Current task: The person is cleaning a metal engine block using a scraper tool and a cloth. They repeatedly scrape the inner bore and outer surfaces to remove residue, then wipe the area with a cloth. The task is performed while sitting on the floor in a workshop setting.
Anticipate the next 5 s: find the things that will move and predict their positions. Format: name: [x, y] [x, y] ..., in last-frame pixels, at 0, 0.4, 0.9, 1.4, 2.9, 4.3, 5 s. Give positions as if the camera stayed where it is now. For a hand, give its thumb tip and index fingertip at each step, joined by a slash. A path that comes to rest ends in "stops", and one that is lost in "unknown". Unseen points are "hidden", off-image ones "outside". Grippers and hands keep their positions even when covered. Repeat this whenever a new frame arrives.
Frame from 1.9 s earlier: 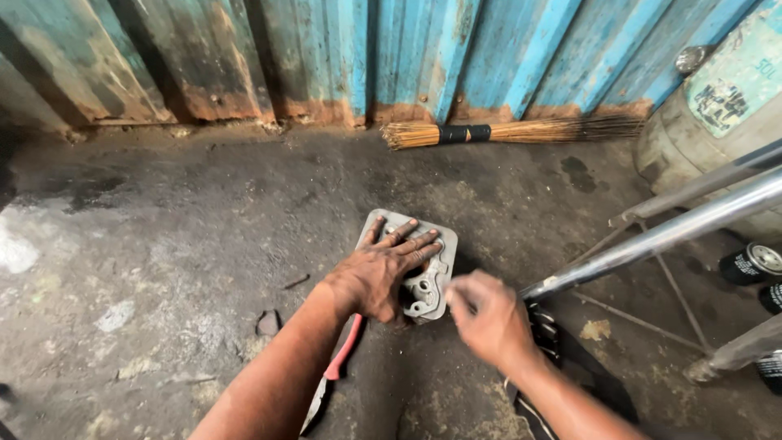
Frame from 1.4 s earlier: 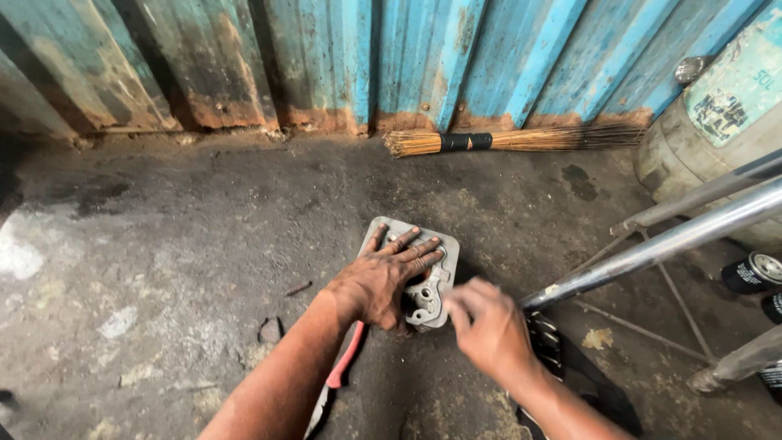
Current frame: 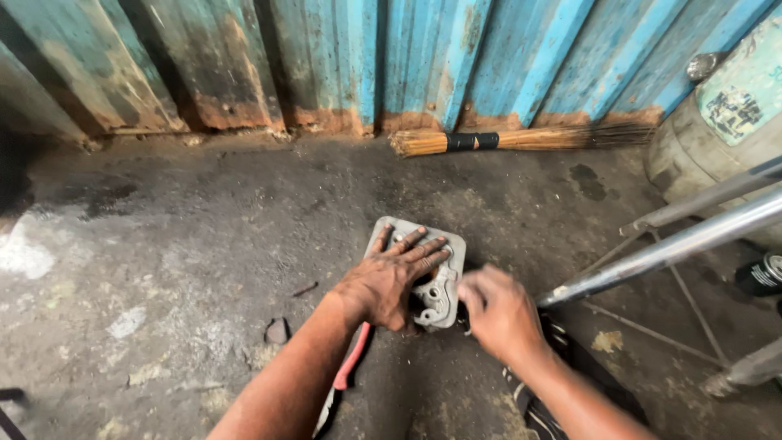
gray metal engine cylinder block: [415, 273] [415, 271] [408, 262] [408, 266] [411, 263] stops
flat metal scraper blade: hidden hidden hidden hidden [495, 289] [495, 287] [460, 313]
small reddish-brown sandpaper piece: [462, 287] [448, 318] [460, 296] [447, 336] [465, 387] stops
left hand: [411, 337]/[445, 251] [412, 327]/[443, 243] [420, 316]/[424, 230] [422, 314]/[427, 228] [421, 315]/[426, 229] [429, 312]/[418, 228] [427, 309]/[415, 226]
right hand: [461, 293]/[462, 292] [454, 306]/[458, 308] [461, 299]/[463, 294] [441, 340]/[443, 337] [496, 305]/[502, 298] [487, 284]/[486, 271] [466, 312]/[466, 304]

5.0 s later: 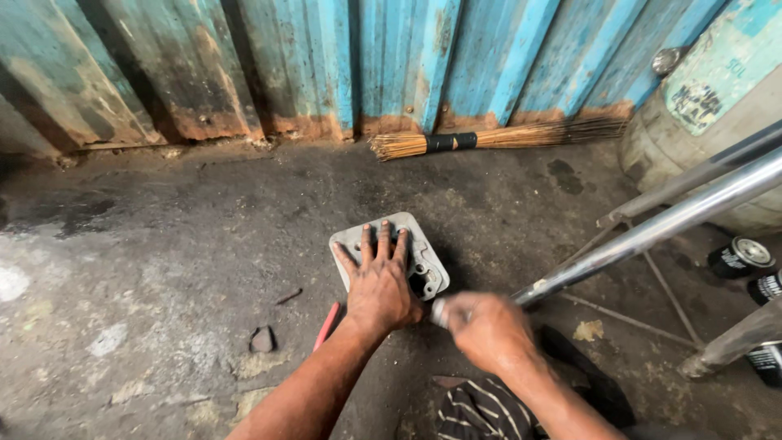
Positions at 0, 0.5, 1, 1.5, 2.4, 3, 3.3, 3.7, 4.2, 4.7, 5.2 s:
gray metal engine cylinder block: [390, 262] [389, 264] [383, 261] [382, 260] [390, 267] [391, 264] [390, 268] [396, 283] [394, 281] [393, 279] [398, 292]
dark cloth with white stripes: [486, 412] [488, 422] [439, 330] [422, 318] [471, 306] [487, 400] stops
flat metal scraper blade: [442, 312] [500, 332] stops
small reddish-brown sandpaper piece: [448, 381] [448, 381] [448, 381] [448, 381] [448, 381] [448, 381] [435, 335] [419, 281] [422, 279] [414, 292] [405, 306]
left hand: [412, 309]/[397, 228] [409, 312]/[400, 231] [404, 309]/[398, 229] [411, 302]/[398, 227] [407, 314]/[405, 234] [392, 267]/[363, 211] [379, 265]/[331, 223] [383, 264]/[349, 226] [383, 262]/[348, 220] [384, 270]/[350, 221] [386, 275]/[356, 222]
right hand: [450, 311]/[450, 303] [472, 402]/[461, 387] [444, 249]/[444, 254] [434, 291]/[432, 270] [446, 255]/[450, 223] [489, 390]/[495, 365] [462, 367]/[455, 351] [431, 287]/[429, 280] [427, 284]/[422, 280] [422, 278]/[423, 274] [422, 290]/[424, 285]

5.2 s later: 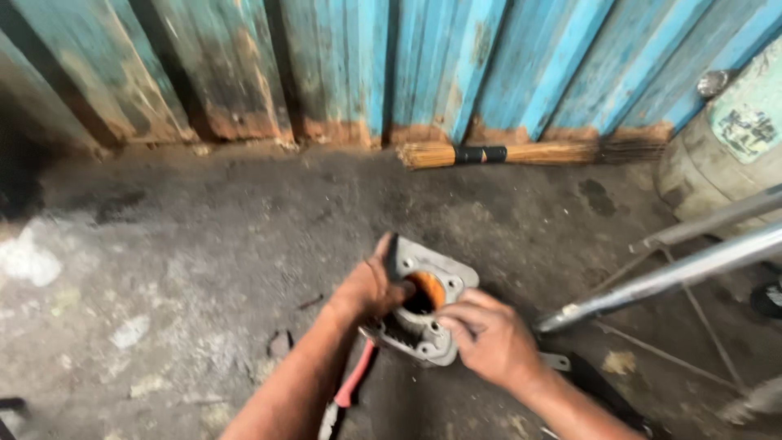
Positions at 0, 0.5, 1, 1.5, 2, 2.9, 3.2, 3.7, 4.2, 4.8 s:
small reddish-brown sandpaper piece: [437, 318] [443, 304] [449, 291] hidden hidden [459, 291] [456, 296] [452, 304] [447, 312] [449, 276]
right hand: [449, 300]/[451, 295] [453, 301]/[452, 296] [452, 306]/[447, 299] [451, 303]/[453, 300] [450, 308]/[450, 301] [459, 298]/[458, 294] [454, 301]/[451, 300] [452, 298]/[453, 295] [460, 299]/[458, 293] [448, 277]/[451, 269]

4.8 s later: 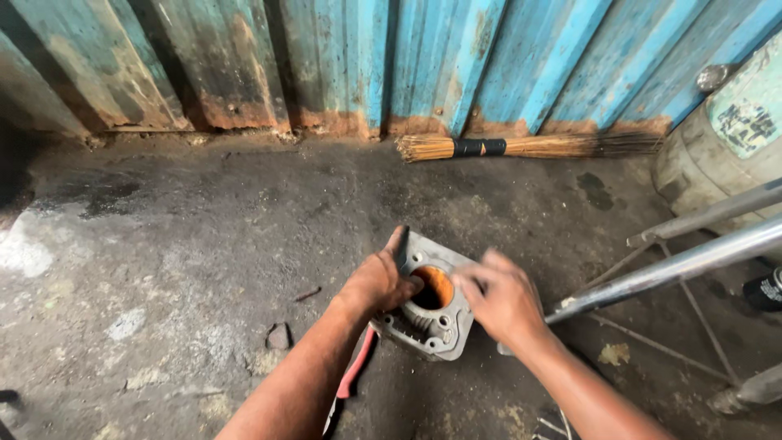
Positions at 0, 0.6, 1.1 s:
small reddish-brown sandpaper piece: [456, 276] [453, 279] [467, 294]
right hand: [454, 276]/[456, 268] [451, 282]/[457, 278] [467, 302]/[470, 294]

